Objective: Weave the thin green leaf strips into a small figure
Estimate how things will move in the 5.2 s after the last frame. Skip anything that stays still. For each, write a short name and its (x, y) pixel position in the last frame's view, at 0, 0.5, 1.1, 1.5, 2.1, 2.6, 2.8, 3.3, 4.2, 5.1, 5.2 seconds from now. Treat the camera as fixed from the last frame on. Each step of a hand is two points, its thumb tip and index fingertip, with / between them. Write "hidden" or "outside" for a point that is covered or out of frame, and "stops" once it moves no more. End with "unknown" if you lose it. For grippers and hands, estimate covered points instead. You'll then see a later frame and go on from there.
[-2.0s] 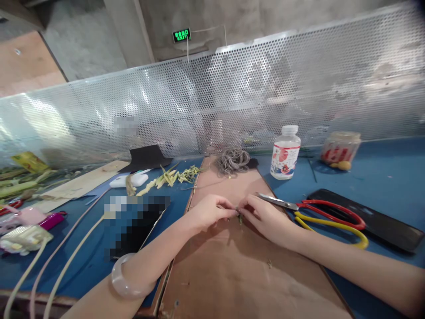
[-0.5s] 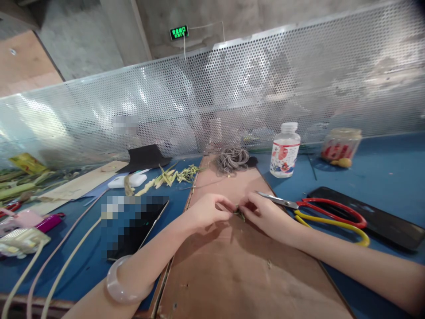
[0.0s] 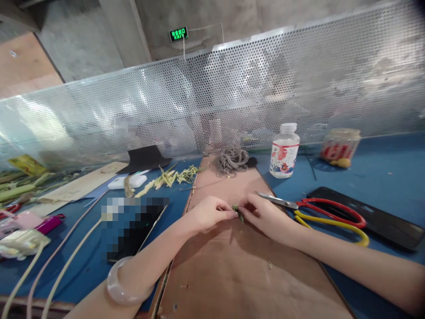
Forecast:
small woven green leaf figure: (238, 212) (236, 212) (236, 214) (235, 214) (235, 213) (235, 213) (236, 212) (236, 214) (234, 219) (215, 217) (214, 214)
left hand: (238, 214)/(235, 219) (235, 215)/(233, 213) (236, 215)/(234, 215) (237, 215)/(235, 214) (235, 213)/(234, 210) (236, 212)/(233, 199) (236, 210)/(233, 199) (238, 211)/(234, 199) (234, 217)/(234, 205) (210, 215)/(213, 204) (207, 207)/(210, 197)
right hand: (243, 210)/(245, 214) (242, 210)/(244, 214) (243, 212)/(243, 216) (241, 213)/(242, 217) (242, 214)/(243, 217) (242, 212)/(243, 216) (242, 208)/(243, 214) (240, 210)/(241, 214) (238, 220)/(236, 222) (221, 216)/(219, 218) (220, 214)/(219, 216)

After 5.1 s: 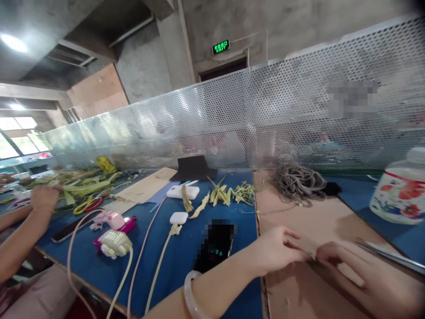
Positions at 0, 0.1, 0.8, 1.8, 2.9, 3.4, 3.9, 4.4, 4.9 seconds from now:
small woven green leaf figure: (313, 261) (312, 258) (322, 242) (325, 249) (330, 273) (328, 275) (329, 278) stops
left hand: (312, 260)/(302, 240) (304, 247)/(298, 231) (318, 238)/(317, 242) (327, 246)/(323, 249) (328, 269)/(323, 276) (327, 267)/(329, 279) (325, 267)/(327, 284) (329, 273)/(335, 288) (326, 274)/(327, 286)
right hand: (323, 263)/(320, 265) (324, 261)/(322, 263) (338, 248)/(331, 252) (337, 257)/(332, 257) (339, 273)/(332, 276) (342, 279)/(332, 278) (340, 283)/(331, 281) (340, 283)/(319, 266) (340, 277)/(320, 267)

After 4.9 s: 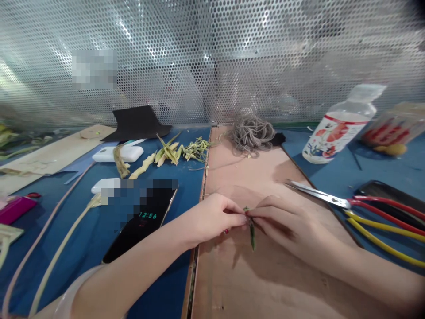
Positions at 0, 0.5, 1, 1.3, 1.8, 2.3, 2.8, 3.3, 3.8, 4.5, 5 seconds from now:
right hand: (260, 221)/(246, 216) (258, 222)/(251, 222) (259, 224)/(253, 224) (259, 224)/(254, 223) (257, 224)/(254, 223) (259, 226)/(254, 224) (264, 224)/(259, 229) (263, 228)/(256, 233) (261, 226)/(257, 231) (262, 225)/(259, 229) (261, 222)/(257, 227)

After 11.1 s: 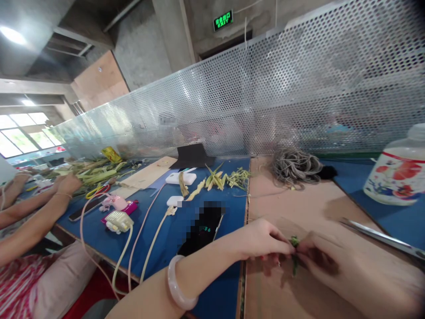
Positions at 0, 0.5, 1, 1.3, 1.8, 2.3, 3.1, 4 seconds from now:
right hand: (303, 254)/(301, 259) (304, 255)/(302, 259) (307, 252)/(304, 260) (309, 253)/(304, 258) (309, 252)/(304, 256) (306, 244)/(302, 249) (308, 249)/(304, 253) (309, 254)/(302, 256)

